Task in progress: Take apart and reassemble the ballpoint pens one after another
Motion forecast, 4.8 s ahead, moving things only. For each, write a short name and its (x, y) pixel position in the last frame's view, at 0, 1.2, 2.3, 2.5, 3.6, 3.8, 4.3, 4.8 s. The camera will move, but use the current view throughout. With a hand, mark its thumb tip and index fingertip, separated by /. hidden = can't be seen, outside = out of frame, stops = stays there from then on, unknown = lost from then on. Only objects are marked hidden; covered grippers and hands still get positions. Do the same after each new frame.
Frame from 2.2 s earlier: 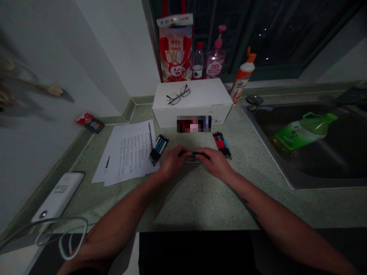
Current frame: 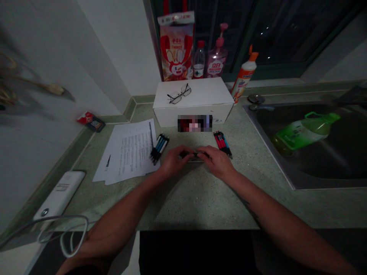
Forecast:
black grip section of blue pen: (194, 154) (201, 161) (201, 169) stops
left hand: (192, 156)/(192, 154) (193, 160)/(194, 160) (188, 161)/(188, 161) (190, 161)/(190, 163) (186, 155)/(189, 155) (185, 155)/(188, 153) (186, 157)/(187, 158) (189, 154)/(188, 152)
right hand: (198, 155)/(196, 152) (200, 153)/(199, 155) (206, 160)/(206, 162) (203, 160)/(204, 163) (201, 157)/(199, 155) stops

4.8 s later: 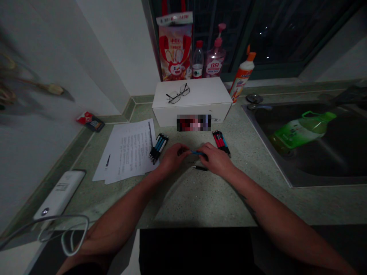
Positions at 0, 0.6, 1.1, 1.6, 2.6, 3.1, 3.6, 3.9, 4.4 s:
blue pen barrel: (197, 154) (203, 149) (204, 148) (198, 152) (203, 146) (203, 146) (200, 152) stops
black grip section of blue pen: (201, 168) (201, 168) (201, 168) (201, 168) (180, 141) (181, 141) (191, 150) (188, 152) (187, 150)
ink refill of blue pen: (192, 156) (190, 150) (189, 147) (190, 151) (195, 142) (194, 143) hidden hidden hidden
left hand: (188, 153)/(188, 152) (179, 150)/(181, 151) (177, 147)/(179, 149) (185, 151)/(186, 149) (176, 143)/(179, 141) (177, 143)/(180, 142) (187, 150)/(189, 151) (188, 154)/(189, 154) (187, 149)/(187, 150)
right hand: (201, 156)/(197, 152) (207, 150)/(203, 147) (209, 150)/(204, 147) (203, 153)/(199, 151) (206, 149)/(197, 143) (206, 149)/(197, 143) (200, 153)/(194, 150) stops

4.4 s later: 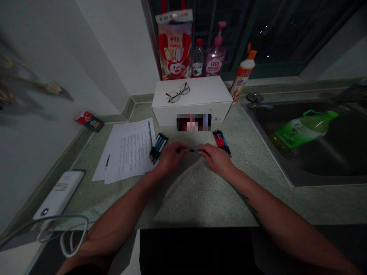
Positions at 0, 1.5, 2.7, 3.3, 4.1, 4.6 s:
blue pen barrel: (197, 150) (197, 150) (201, 148) (203, 147) (232, 137) (226, 137)
black grip section of blue pen: (188, 150) (188, 149) (188, 149) (190, 153) (233, 154) (232, 153)
white pen barrel: (161, 142) (161, 142) (161, 142) (161, 142) (161, 142) (174, 146)
left hand: (187, 149)/(187, 150) (188, 150)/(187, 149) (188, 150)/(187, 149) (194, 156)/(190, 156) (191, 153)/(190, 151) (175, 144)/(176, 143)
right hand: (200, 151)/(195, 150) (200, 151)/(195, 149) (202, 147)/(202, 144) (206, 141)/(205, 129) (231, 133)/(231, 124) (225, 137)/(226, 130)

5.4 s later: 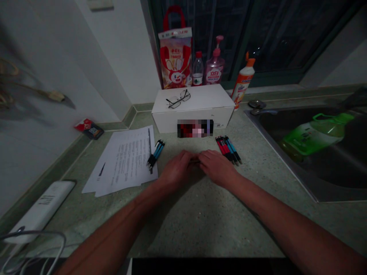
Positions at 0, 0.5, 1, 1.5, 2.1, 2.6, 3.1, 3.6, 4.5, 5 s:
white pen barrel: (195, 160) (198, 152) (200, 156) (200, 156) (202, 158) (201, 158) (203, 158) (201, 159) (206, 157) (205, 158)
black grip section of white pen: hidden (181, 152) (187, 155) (187, 156) (187, 156) (189, 157) (189, 158) (189, 160) (178, 155) (178, 156)
left hand: (191, 163)/(195, 160) (184, 152)/(185, 152) (188, 153)/(188, 156) (189, 155)/(189, 156) (188, 156)/(189, 157) (188, 155)/(188, 157) (190, 158)/(189, 160) (190, 160)/(192, 161) (180, 154)/(182, 156) (182, 155)/(183, 157)
right hand: (198, 162)/(194, 159) (205, 153)/(200, 152) (204, 155)/(201, 157) (204, 157)/(200, 157) (202, 159)/(199, 157) (200, 160)/(198, 160) (201, 160)/(199, 158) (201, 160)/(198, 160) (210, 157)/(205, 156) (208, 159)/(203, 158)

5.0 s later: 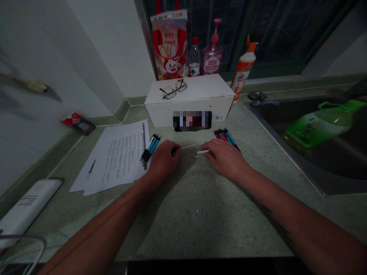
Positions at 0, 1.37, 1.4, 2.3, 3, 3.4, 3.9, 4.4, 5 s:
black grip section of white pen: (174, 150) (181, 156) (181, 156) (183, 160) (194, 151) (194, 150) (195, 149) (194, 152) (195, 168)
ink refill of white pen: (188, 147) (197, 153) (197, 153) (197, 163) stops
left hand: (178, 150)/(179, 152) (186, 156)/(188, 156) (186, 156)/(188, 157) (188, 160)/(189, 160) (189, 153)/(190, 150) (187, 150)/(186, 150) (187, 150)/(187, 151) (188, 151)/(187, 153) (181, 155)/(183, 157)
right hand: (206, 153)/(200, 152) (206, 150)/(204, 154) (206, 150)/(204, 154) (207, 159)/(206, 161) (202, 151)/(201, 156) (201, 150)/(200, 155) (197, 151)/(197, 153) (198, 153)/(196, 154) (196, 170)/(191, 168)

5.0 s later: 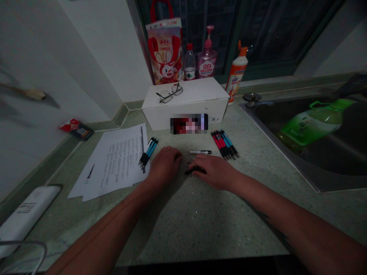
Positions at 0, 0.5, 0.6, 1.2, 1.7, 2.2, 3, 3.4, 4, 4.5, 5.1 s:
black grip section of white pen: (194, 170) (196, 155) (195, 154) (195, 155) (192, 154) (193, 154) (202, 175) stops
left hand: (180, 158)/(181, 159) (187, 156)/(188, 156) (188, 156)/(188, 157) (188, 156)/(189, 156) (187, 156)/(188, 155) (187, 156)/(189, 156) (187, 163)/(189, 164) (185, 163)/(187, 165) (189, 160)/(192, 159) (186, 157)/(188, 158) (184, 154)/(186, 155)
right hand: (194, 171)/(189, 169) (197, 156)/(193, 155) (197, 155)/(193, 155) (195, 158)/(194, 153) (195, 156)/(193, 155) (196, 157)/(194, 155) (201, 162)/(201, 165) (204, 161)/(203, 163) (199, 158)/(197, 157) (202, 154)/(200, 155) (199, 156)/(196, 155)

